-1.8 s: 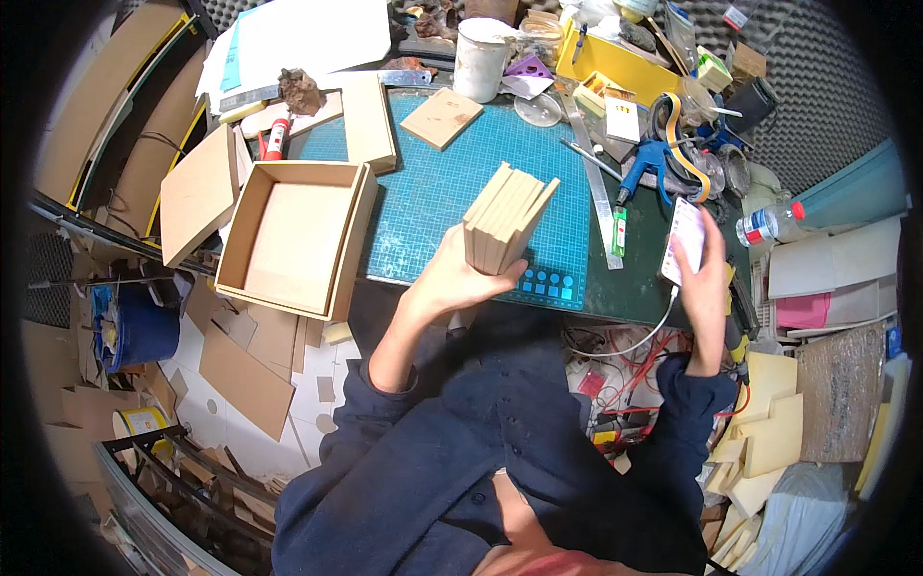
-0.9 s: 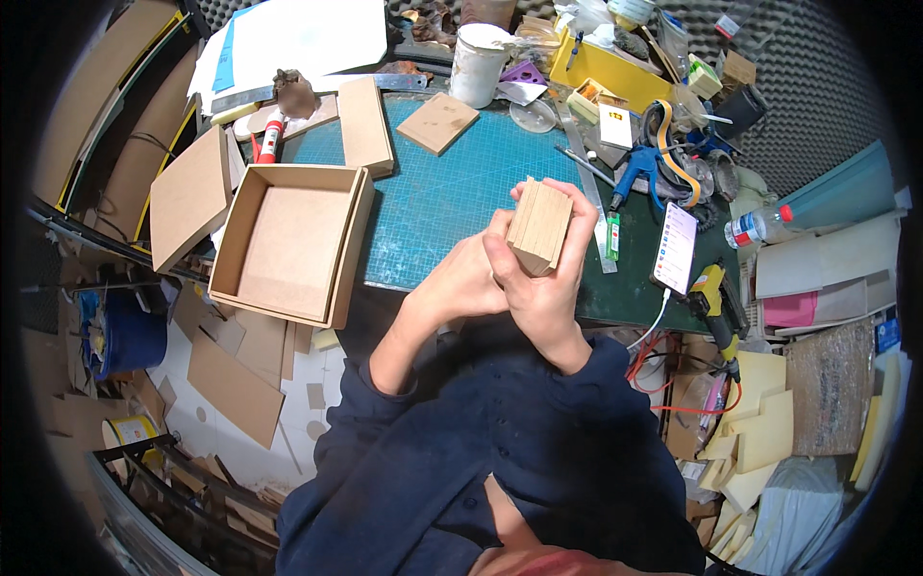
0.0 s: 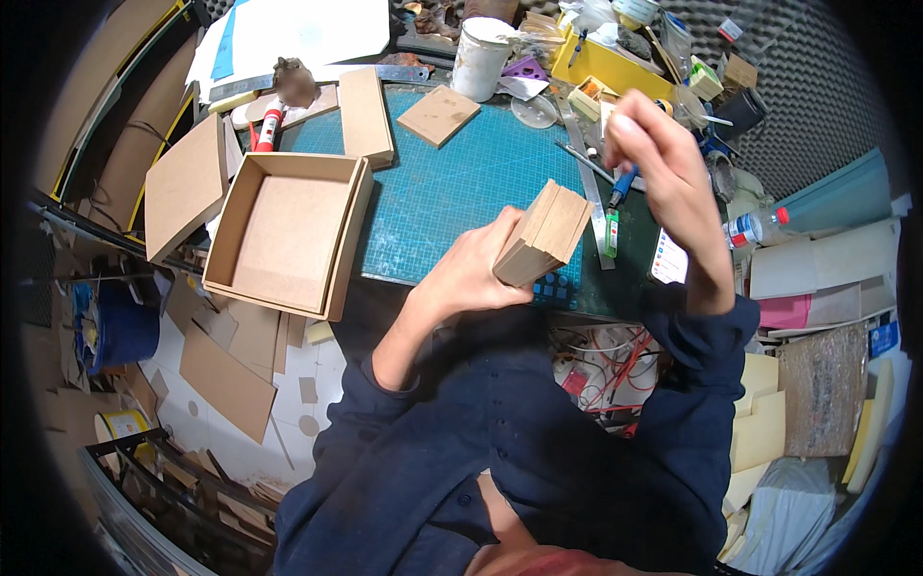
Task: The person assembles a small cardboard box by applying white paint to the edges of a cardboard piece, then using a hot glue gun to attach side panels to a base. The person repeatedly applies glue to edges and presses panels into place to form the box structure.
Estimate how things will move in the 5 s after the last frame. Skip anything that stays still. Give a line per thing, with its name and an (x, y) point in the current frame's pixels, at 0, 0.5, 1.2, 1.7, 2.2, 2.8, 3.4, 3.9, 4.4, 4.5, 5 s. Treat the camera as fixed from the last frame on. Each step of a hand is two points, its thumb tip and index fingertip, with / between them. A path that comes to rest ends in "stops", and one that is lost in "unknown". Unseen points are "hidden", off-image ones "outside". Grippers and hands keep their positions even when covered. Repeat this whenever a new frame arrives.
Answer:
stack of cardboard strips: (542, 235) (530, 228) (530, 227) (533, 229) (514, 219) (507, 228) (517, 225) stops
left hand: (528, 281)/(528, 230) (523, 288)/(524, 220) (526, 306)/(518, 209) (518, 274)/(506, 198) (512, 266)/(494, 197) (508, 269)/(495, 198) (509, 267)/(500, 195) stops
right hand: (616, 117)/(618, 148) (509, 286)/(541, 178) (490, 259)/(530, 179) (490, 258)/(528, 181) (462, 249)/(512, 175) (528, 175)/(500, 169) (556, 42)/(553, 48) (572, 6)/(561, 11) (555, 9)/(541, 13) (561, 8)/(547, 11) (551, 27)/(550, 24)

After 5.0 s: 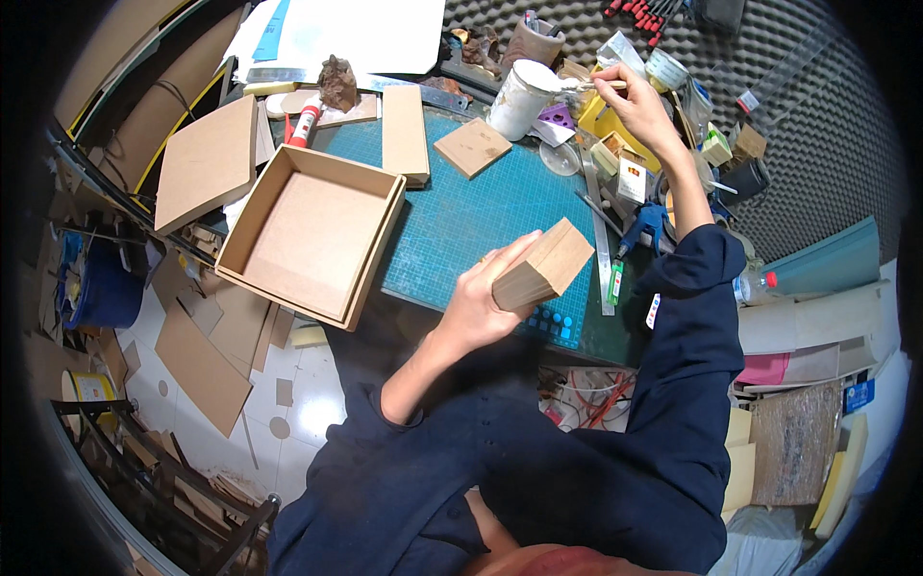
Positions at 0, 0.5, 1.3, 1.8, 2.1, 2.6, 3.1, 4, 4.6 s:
glue-caked brush with wooden handle: (583, 85) (587, 68) (587, 81) (586, 87) (591, 84) (640, 92) (658, 250) (625, 227) (649, 223)
left hand: (527, 301)/(532, 233) (529, 300)/(534, 233) (526, 301)/(532, 234) (528, 300)/(532, 233) (527, 301)/(533, 234) (530, 300)/(535, 231) (525, 299)/(530, 232) (525, 298)/(528, 234) (533, 292)/(525, 250)
right hand: (594, 83)/(592, 80) (618, 68)/(608, 79) (612, 76)/(596, 74) (598, 94)/(588, 85) (610, 98)/(604, 88) (664, 109)/(658, 92) (726, 224)/(696, 222) (675, 163)/(644, 185) (706, 176)/(674, 191)

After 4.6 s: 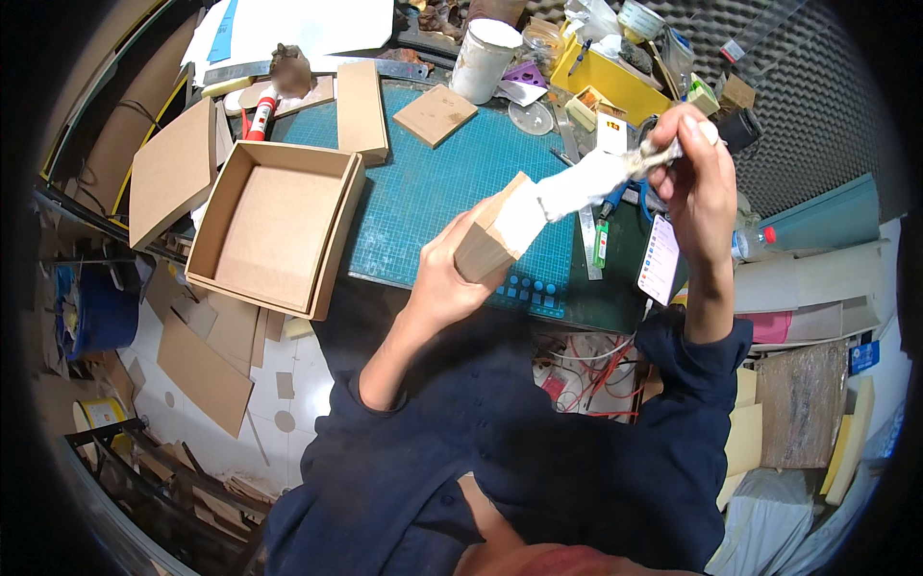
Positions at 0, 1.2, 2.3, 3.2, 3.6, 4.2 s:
glue-caked brush with wooden handle: (617, 168) (602, 282) (589, 251) (599, 205) (609, 190) (615, 204)
left hand: (509, 258)/(496, 213) (502, 265)/(496, 198) stops
right hand: (687, 115)/(653, 134) (667, 290)/(657, 280) (661, 242)/(640, 238) (665, 207)/(645, 213) (681, 196)/(656, 204) (690, 190)/(659, 198)

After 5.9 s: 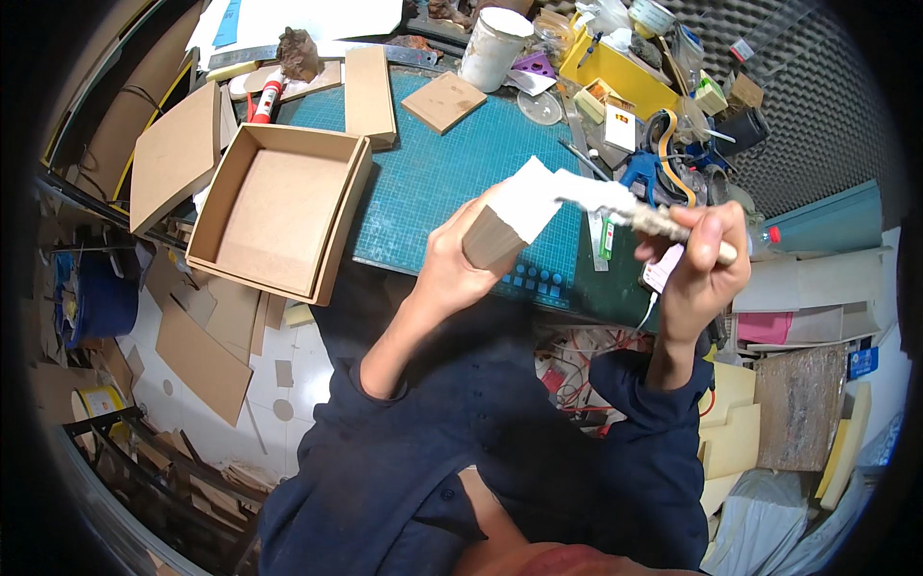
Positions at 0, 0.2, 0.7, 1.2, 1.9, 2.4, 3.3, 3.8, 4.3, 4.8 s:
stack of cardboard strips: (512, 215) (514, 213) (512, 211) (456, 201) (506, 200) (514, 212) (497, 216) (500, 209) (493, 213) (494, 224)
glue-caked brush with wooden handle: (635, 213) (608, 280) (645, 193) (682, 200) (650, 196) (663, 175) (679, 281) (632, 329) (644, 311) (642, 247)
left hand: (507, 254)/(506, 186) (508, 256)/(506, 188) (509, 254)/(500, 192) (489, 217)/(492, 180) (522, 181)/(526, 143) (489, 248)/(501, 203) (477, 234)/(487, 172) (461, 221)/(488, 166) (458, 223)/(483, 167) (459, 229)/(489, 176)
right hand: (712, 217)/(684, 219) (699, 295)/(670, 274) (712, 214)/(684, 211) (719, 255)/(706, 233) (570, 240)/(629, 223) (619, 228)/(645, 198) (701, 325)/(712, 304) (656, 380)/(665, 348) (656, 376)/(661, 347) (707, 262)/(683, 247)

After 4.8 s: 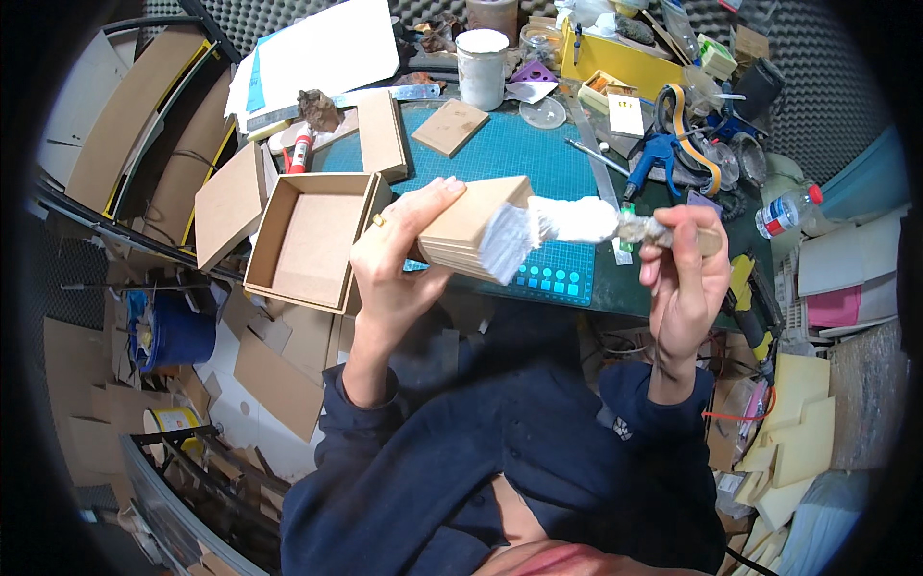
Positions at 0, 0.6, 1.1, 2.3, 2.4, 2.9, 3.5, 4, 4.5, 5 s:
glue-caked brush with wooden handle: (617, 225) (651, 190) (629, 212) (613, 249) (624, 224) (654, 223) (630, 226) (605, 242) (595, 248) (627, 238)
left hand: (449, 239)/(452, 187) (459, 248)/(460, 195) (450, 240)/(452, 185) (448, 238)/(439, 183) (446, 241)/(440, 185) (453, 242)/(440, 185) (465, 243)/(451, 182) (464, 238)/(453, 181) (465, 234)/(455, 176) (468, 241)/(451, 184)
right hand: (694, 227)/(666, 217) (720, 219)/(693, 196) (671, 274)/(664, 249) (660, 290)/(649, 266) (682, 246)/(662, 230) (710, 244)/(691, 232) (686, 250)/(674, 261) (689, 232)/(674, 249) (658, 264)/(650, 275) (683, 282)/(671, 292)

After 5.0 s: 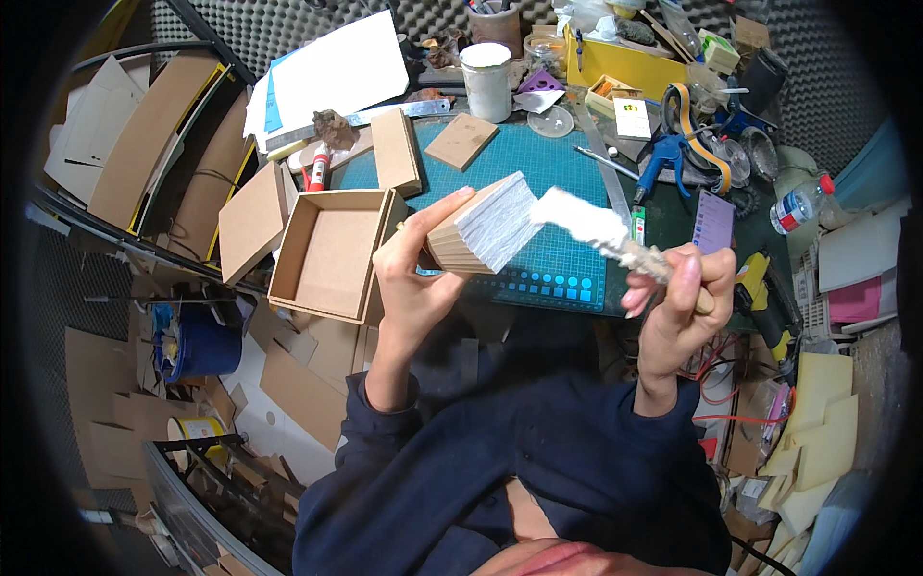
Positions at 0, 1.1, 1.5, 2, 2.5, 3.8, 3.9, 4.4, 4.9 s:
stack of cardboard strips: (480, 226) (175, 292) (221, 246) (264, 208) (292, 205) (299, 206) (295, 215) (283, 230) (296, 242)
glue-caked brush with wooden handle: (620, 245) (509, 53) (515, 53) (515, 53) (515, 53) (515, 53) (515, 53) hidden hidden
rectangular cardboard side panel: (394, 148) (394, 148) (394, 148) (394, 148) (394, 148) (400, 130) (420, 146) (608, 254) (581, 264)
left hand: (478, 253)/(459, 199) (200, 308)/(175, 299) (228, 250)/(213, 234) (265, 191)/(275, 184) (299, 192)/(303, 192) (311, 213)/(293, 167) (316, 213)/(296, 168) (299, 191)/(287, 149) (524, 296)/(526, 280)
right hand: (684, 285)/(674, 296) (520, 33)/(530, 44) (565, 27)/(562, 53) (546, 98)/(550, 114) (461, 151)/(478, 155) (393, 144)/(415, 117) (421, 146)/(436, 127) (618, 268)/(610, 252) (588, 278)/(581, 270)

